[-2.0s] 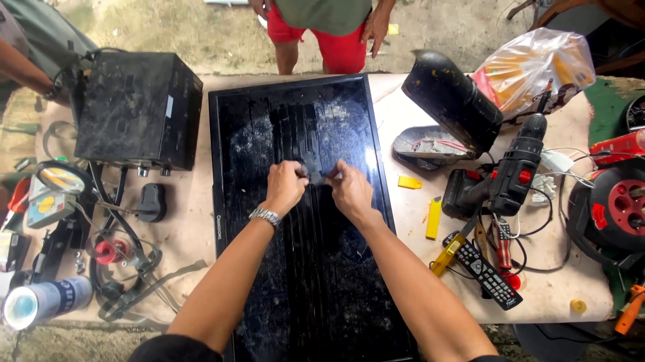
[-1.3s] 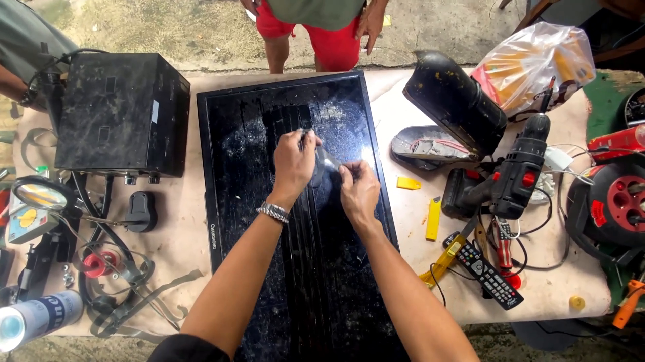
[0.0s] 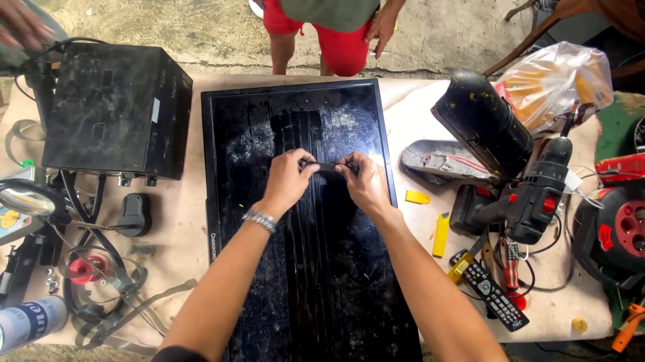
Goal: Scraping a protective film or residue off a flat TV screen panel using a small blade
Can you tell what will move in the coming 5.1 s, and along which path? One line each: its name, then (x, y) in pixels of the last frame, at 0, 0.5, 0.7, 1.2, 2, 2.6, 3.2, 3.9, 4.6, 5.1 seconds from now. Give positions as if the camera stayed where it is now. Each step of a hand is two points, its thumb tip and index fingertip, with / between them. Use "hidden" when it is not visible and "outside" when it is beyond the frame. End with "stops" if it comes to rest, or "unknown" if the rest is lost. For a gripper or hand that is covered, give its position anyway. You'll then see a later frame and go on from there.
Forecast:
small metal blade: (326, 167) (320, 158) (320, 169) (323, 187) (327, 222) (331, 276) (334, 309) (337, 338) outside (341, 361)
short curled film strip: (174, 220) (167, 247) stops
long looped film strip: hidden hidden hidden hidden (325, 227) (331, 293) (339, 317) (339, 345) outside outside
left hand: (318, 168)/(314, 163) (311, 155)/(306, 159) (310, 167)/(306, 170) (314, 186)/(308, 186) (314, 221)/(310, 222) (325, 270)/(316, 274) (330, 297)/(320, 302) (331, 327)/(321, 330) outside/(324, 354) outside
right hand: (335, 167)/(339, 167) (328, 158)/(329, 155) (332, 169)/(332, 169) (332, 186)/(333, 188) (336, 224)/(337, 225) (343, 280)/(345, 282) (349, 317)/(349, 320) (355, 348)/(353, 352) outside outside

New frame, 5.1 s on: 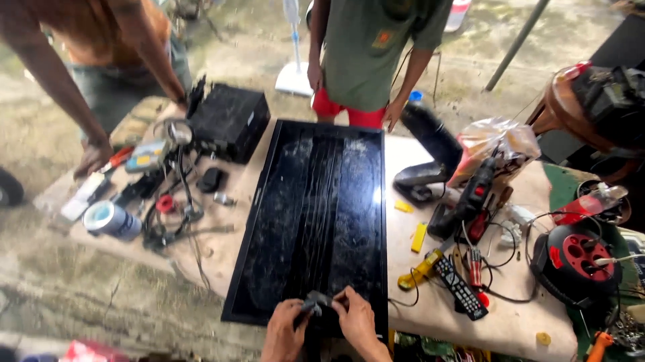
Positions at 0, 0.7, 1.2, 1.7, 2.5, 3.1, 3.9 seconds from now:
small metal blade: (324, 302) (352, 264) (357, 302) (347, 300) (329, 298) (323, 299) (322, 300)
long looped film strip: (313, 304) (333, 302) (332, 303) (330, 303) (328, 272) (314, 264) (321, 276)
left hand: (308, 314)/(308, 309) (331, 309)/(327, 293) unknown
right hand: (335, 304)/(337, 304) (362, 275)/(367, 264) (362, 305)/(364, 303) unknown

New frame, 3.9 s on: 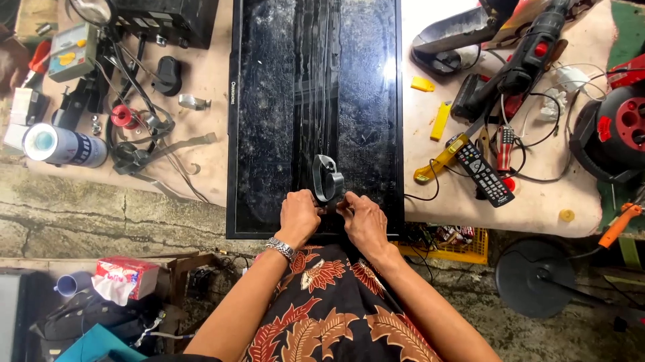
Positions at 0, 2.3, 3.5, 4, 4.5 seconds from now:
small metal blade: (331, 205) hidden hidden hidden (412, 169)
long looped film strip: (326, 180) hidden (279, 104) (278, 121) (282, 120)

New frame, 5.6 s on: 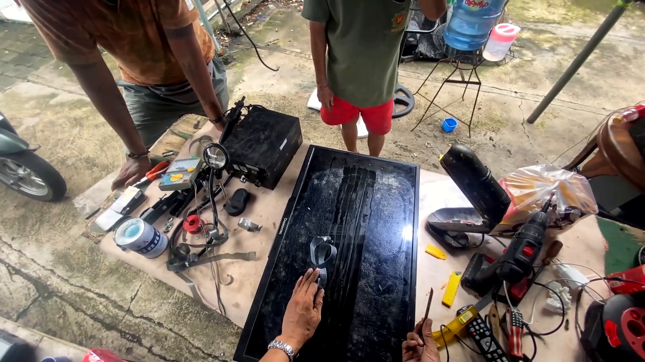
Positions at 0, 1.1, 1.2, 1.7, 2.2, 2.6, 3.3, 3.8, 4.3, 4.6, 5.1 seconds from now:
small metal blade: (427, 307) (395, 316) (397, 317) (403, 323) (398, 323) (397, 319) (381, 202) (379, 169) (377, 169) (378, 170) (377, 176)
long looped film strip: (321, 253) (312, 242) (308, 222) (264, 199) (251, 215) stops
left hand: (323, 292)/(321, 276) (315, 266)/(316, 247) (315, 252)/(317, 239) (271, 224)/(275, 212) (260, 243)/(249, 236) (292, 254)/(288, 230) (372, 202)/(373, 201) (374, 169)/(372, 168) (372, 171)/(370, 171) (372, 170)/(370, 171) (368, 178)/(368, 180)
right hand: (430, 319)/(422, 320) (399, 331)/(399, 328) (401, 332)/(402, 331) (404, 338)/(406, 337) (401, 334)/(403, 334) (399, 334)/(401, 333) (384, 204)/(384, 202) (386, 168)/(388, 166) (384, 166)/(384, 166) (384, 165)/(384, 166) (383, 175)/(383, 175)

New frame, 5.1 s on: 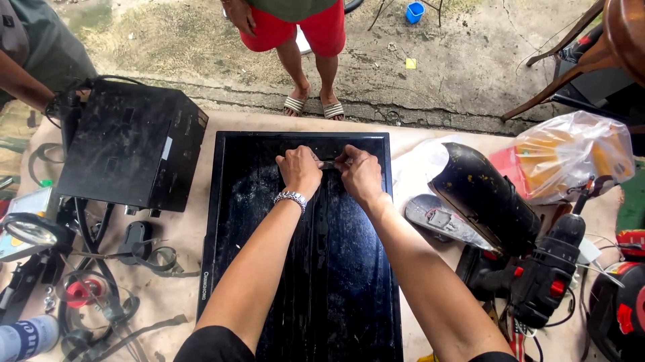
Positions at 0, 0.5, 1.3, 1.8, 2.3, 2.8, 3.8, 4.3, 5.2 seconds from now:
small metal blade: (329, 164) (330, 174) (334, 200) (334, 231) (337, 262) (332, 289) outside outside outside
long straight film strip: hidden (330, 166) (334, 188) (334, 209) (335, 229) (336, 243) (332, 305) (328, 337) outside
left hand: (317, 164)/(317, 169) (317, 172)/(318, 177) (320, 196)/(318, 197) (323, 228)/(317, 224) (324, 255)/(317, 255) (326, 277)/(317, 280) outside outside outside
right hand: (337, 164)/(336, 164) (341, 175)/(341, 175) (340, 202)/(340, 200) (338, 235)/(340, 233) (339, 268)/(343, 266) (338, 298)/(342, 297) outside outside outside

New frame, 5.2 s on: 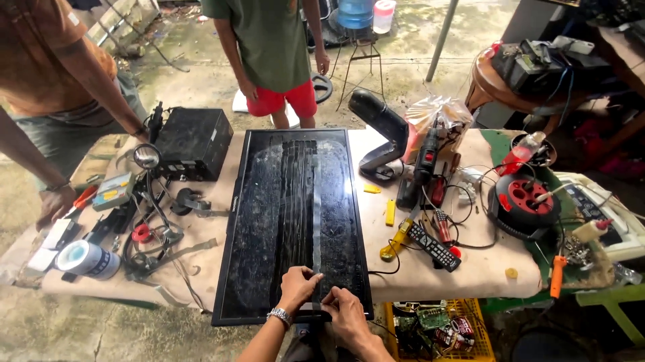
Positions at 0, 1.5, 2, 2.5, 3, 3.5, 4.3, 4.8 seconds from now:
small metal blade: (316, 306) hidden (348, 243) (368, 247) (327, 172) (319, 138) (318, 145) (321, 151)
right hand: (325, 306)/(328, 306) (283, 165)/(291, 171) (346, 249)/(350, 253) (373, 255)/(375, 255) (332, 172)/(330, 170) (321, 138)/(323, 135) (323, 142)/(321, 141) (325, 149)/(324, 149)

